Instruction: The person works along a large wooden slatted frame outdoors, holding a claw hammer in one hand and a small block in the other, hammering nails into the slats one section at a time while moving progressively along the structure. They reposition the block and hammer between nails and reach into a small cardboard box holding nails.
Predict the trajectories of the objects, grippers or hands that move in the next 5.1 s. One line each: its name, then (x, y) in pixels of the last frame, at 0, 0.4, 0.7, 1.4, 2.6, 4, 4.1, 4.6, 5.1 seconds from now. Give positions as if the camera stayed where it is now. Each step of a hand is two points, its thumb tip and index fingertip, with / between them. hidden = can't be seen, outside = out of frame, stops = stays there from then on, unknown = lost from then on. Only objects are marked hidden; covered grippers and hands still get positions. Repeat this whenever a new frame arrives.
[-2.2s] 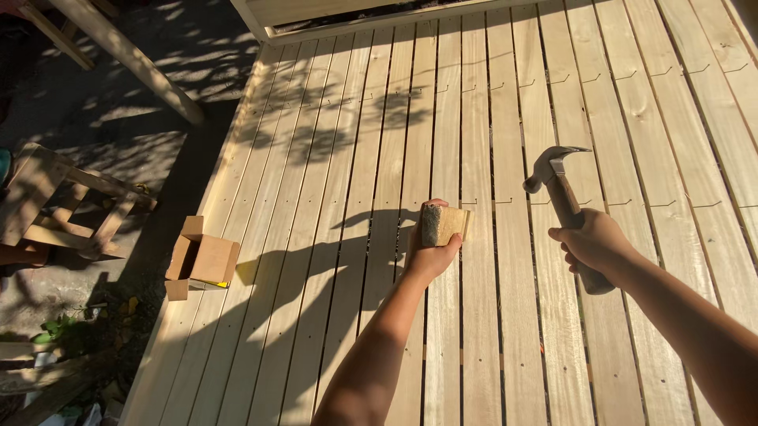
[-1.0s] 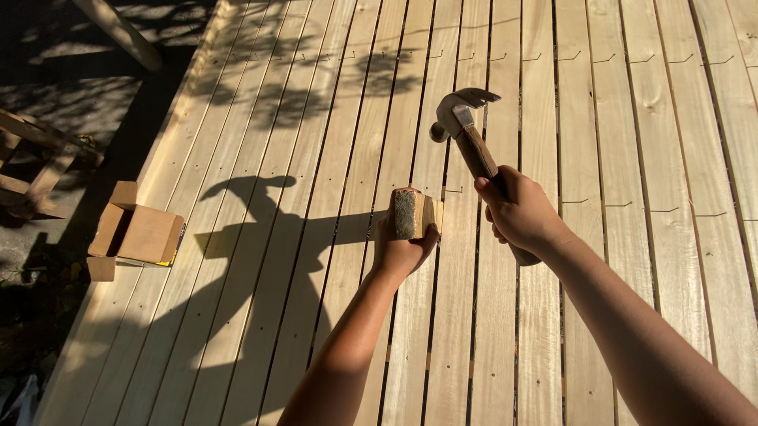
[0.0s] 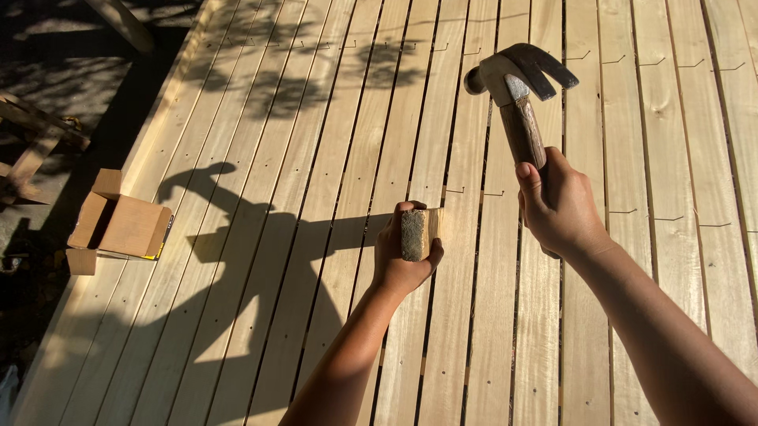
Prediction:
claw hammer with wooden handle: (525, 130) (506, 139) (505, 209) (546, 257) (594, 145) (608, 272) (617, 277) (581, 244) (567, 235)
wedge-shaped wooden block: (420, 233) (420, 234) (418, 232) (414, 236) (466, 266) (483, 267) (484, 265) (495, 286) (498, 283)
left hand: (436, 238)/(421, 210) (437, 238)/(422, 209) (436, 239)/(422, 209) (430, 238)/(416, 209) (480, 273)/(468, 244) (498, 269)/(486, 241) (500, 268)/(488, 241) (512, 289)/(495, 263) (518, 289)/(502, 263)
right hand: (518, 164)/(527, 179) (513, 172)/(526, 191) (498, 220)/(513, 240) (540, 263)/(533, 281) (596, 160)/(595, 191) (609, 279)/(592, 299) (614, 282)/(599, 305) (579, 250)/(588, 282) (570, 246)/(587, 270)

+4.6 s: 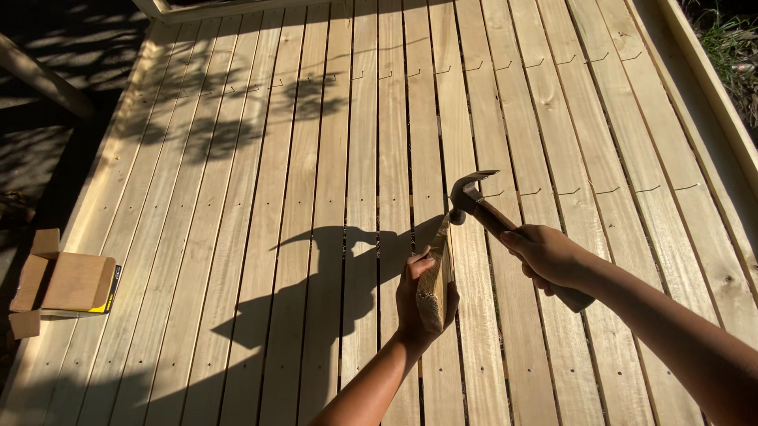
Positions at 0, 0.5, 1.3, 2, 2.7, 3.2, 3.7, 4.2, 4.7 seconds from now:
claw hammer with wooden handle: (501, 227) (489, 222) (562, 114) (555, 156) (489, 218) (499, 198) (564, 174) (557, 180) (547, 229)
wedge-shaped wooden block: (435, 279) (439, 276) (464, 276) (464, 280) (463, 272) (471, 298) (427, 245) (463, 303) (472, 322)
left hand: (451, 279)/(430, 257) (458, 279)/(438, 257) (478, 287)/(461, 259) (474, 283)/(458, 257) (476, 279)/(456, 247) (480, 307)/(472, 277) (442, 257)/(425, 228) (476, 308)/(459, 286) (485, 324)/(470, 307)
right hand: (499, 232)/(515, 259) (492, 230)/(512, 249) (553, 133)/(560, 161) (549, 189)/(541, 203) (484, 231)/(499, 243) (491, 217)/(500, 230) (565, 172)/(584, 202) (569, 185)/(568, 212) (556, 228)/(564, 257)

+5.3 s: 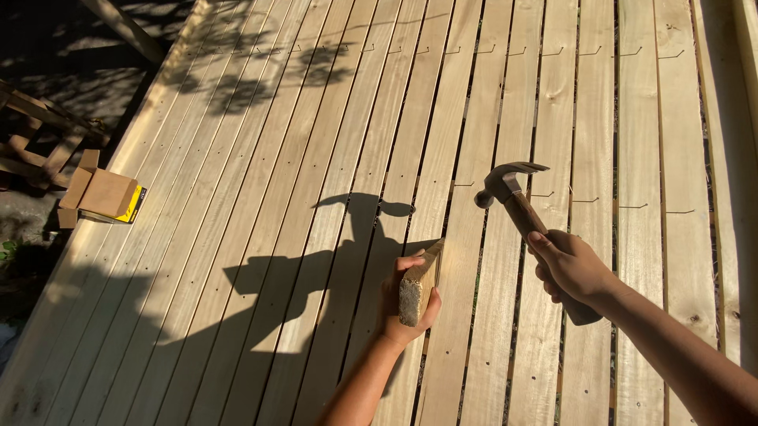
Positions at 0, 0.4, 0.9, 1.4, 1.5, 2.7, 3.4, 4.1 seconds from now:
claw hammer with wooden handle: (529, 227) (490, 267) (581, 141) (567, 168) (513, 207) (576, 215) (560, 227) (614, 189)
wedge-shaped wooden block: (418, 286) (417, 288) (420, 293) (422, 298) (422, 299) (460, 277) (475, 289) (476, 273)
left hand: (433, 289)/(418, 263) (434, 289)/(420, 260) (435, 291)/(423, 263) (436, 298)/(422, 267) (435, 298)/(421, 267) (475, 280)/(462, 258) (472, 286)/(470, 278) (485, 275)/(473, 254)
right hand: (529, 228)/(533, 257) (492, 267)/(496, 288) (572, 175)/(565, 190) (552, 199)/(548, 207) (509, 219)/(518, 227) (576, 226)/(570, 247) (563, 232)/(563, 256) (611, 207)/(604, 230)

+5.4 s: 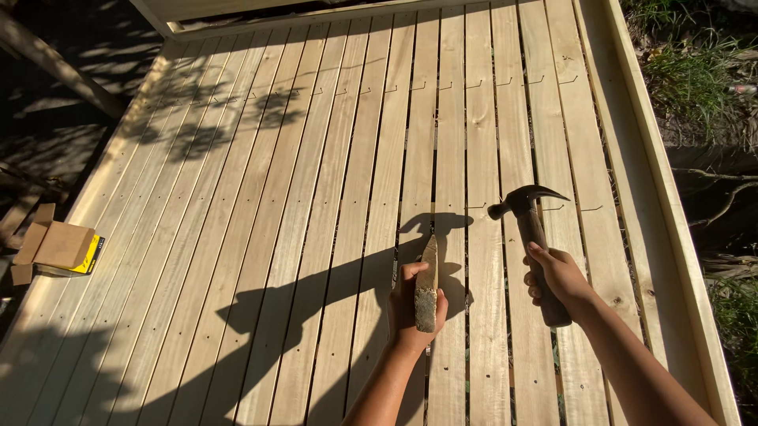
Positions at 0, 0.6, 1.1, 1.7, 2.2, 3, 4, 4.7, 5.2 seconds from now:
claw hammer with wooden handle: (533, 240) (589, 191) (560, 192) (617, 142) (543, 197) (640, 144) (523, 234) (647, 209) (577, 233)
wedge-shaped wooden block: (426, 288) (460, 280) (451, 302) (456, 298) (457, 295) (463, 298) (448, 318) (501, 293) (502, 297)
left hand: (439, 289)/(423, 265) (471, 288)/(457, 269) (467, 306)/(451, 294) (472, 301)/(460, 280) (473, 295)/(454, 273) (473, 300)/(459, 276) (466, 317)/(443, 292) (512, 299)/(496, 281) (514, 302)/(498, 286)
right hand: (531, 243)/(528, 263) (594, 207)/(576, 225) (554, 214)/(542, 231) (608, 167)/(596, 179) (541, 212)/(536, 228) (627, 193)/(617, 196) (522, 239)/(521, 259) (644, 234)/(627, 251) (581, 248)/(593, 276)

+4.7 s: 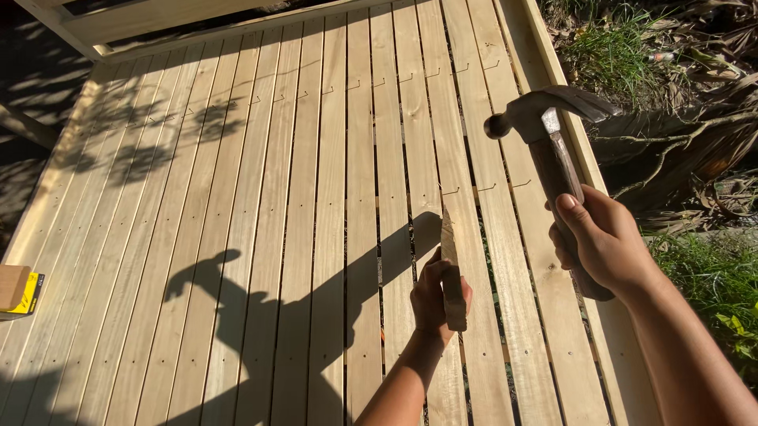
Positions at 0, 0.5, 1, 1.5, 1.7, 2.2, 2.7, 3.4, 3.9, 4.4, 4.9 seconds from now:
claw hammer with wooden handle: (560, 178) (507, 208) (514, 201) (508, 218) (534, 164) (530, 204) (480, 219) (511, 218) (639, 246) (516, 236) (523, 237)
wedge-shaped wooden block: (451, 275) (452, 279) (454, 274) (459, 281) (460, 281) (462, 270) (469, 275) (453, 265) (467, 263) (493, 280) (498, 275)
left hand: (463, 279)/(444, 264) (464, 282)/(446, 269) (473, 282)/(451, 260) (473, 288)/(454, 265) (473, 287)/(454, 262) (471, 268)/(456, 246) (479, 273)/(459, 248) (465, 266)/(447, 242) (487, 263)/(465, 245) (508, 282)/(488, 260) (511, 279)/(490, 253)
right hand: (558, 201)/(550, 219) (511, 222)/(526, 246) (518, 213)/(533, 243) (508, 225)/(529, 255) (531, 189)/(536, 211) (522, 209)/(529, 236) (479, 232)/(495, 245) (515, 219)/(510, 240) (638, 250)/(619, 269) (516, 238)/(531, 252) (526, 243)/(544, 261)

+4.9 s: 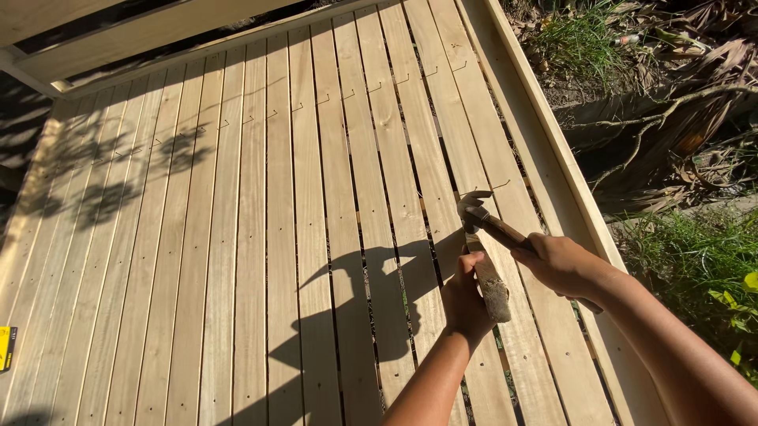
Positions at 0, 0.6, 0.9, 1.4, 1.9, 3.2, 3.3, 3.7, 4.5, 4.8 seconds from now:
claw hammer with wooden handle: (509, 238) (630, 128) (500, 206) (507, 215) (646, 230) (602, 199) (639, 164) (579, 212) (573, 187) (569, 205)
wedge-shaped wooden block: (488, 279) (482, 264) (481, 265) (482, 273) (502, 269) (534, 269) (534, 270) (534, 279) (531, 268) (530, 262)
left hand: (502, 282)/(477, 257) (494, 263)/(472, 241) (494, 262)/(473, 237) (495, 277)/(470, 251) (521, 271)/(495, 256) (545, 273)/(523, 249) (547, 273)/(522, 249) (544, 278)/(524, 255) (547, 273)/(520, 249) (541, 258)/(518, 235)
right hand: (513, 244)/(532, 260) (600, 179)/(598, 171) (500, 219)/(512, 236) (507, 219)/(510, 241) (651, 230)/(628, 252) (603, 204)/(622, 229) (640, 175)/(636, 201) (582, 217)/(603, 239) (569, 203)/(578, 224) (572, 217)/(587, 241)

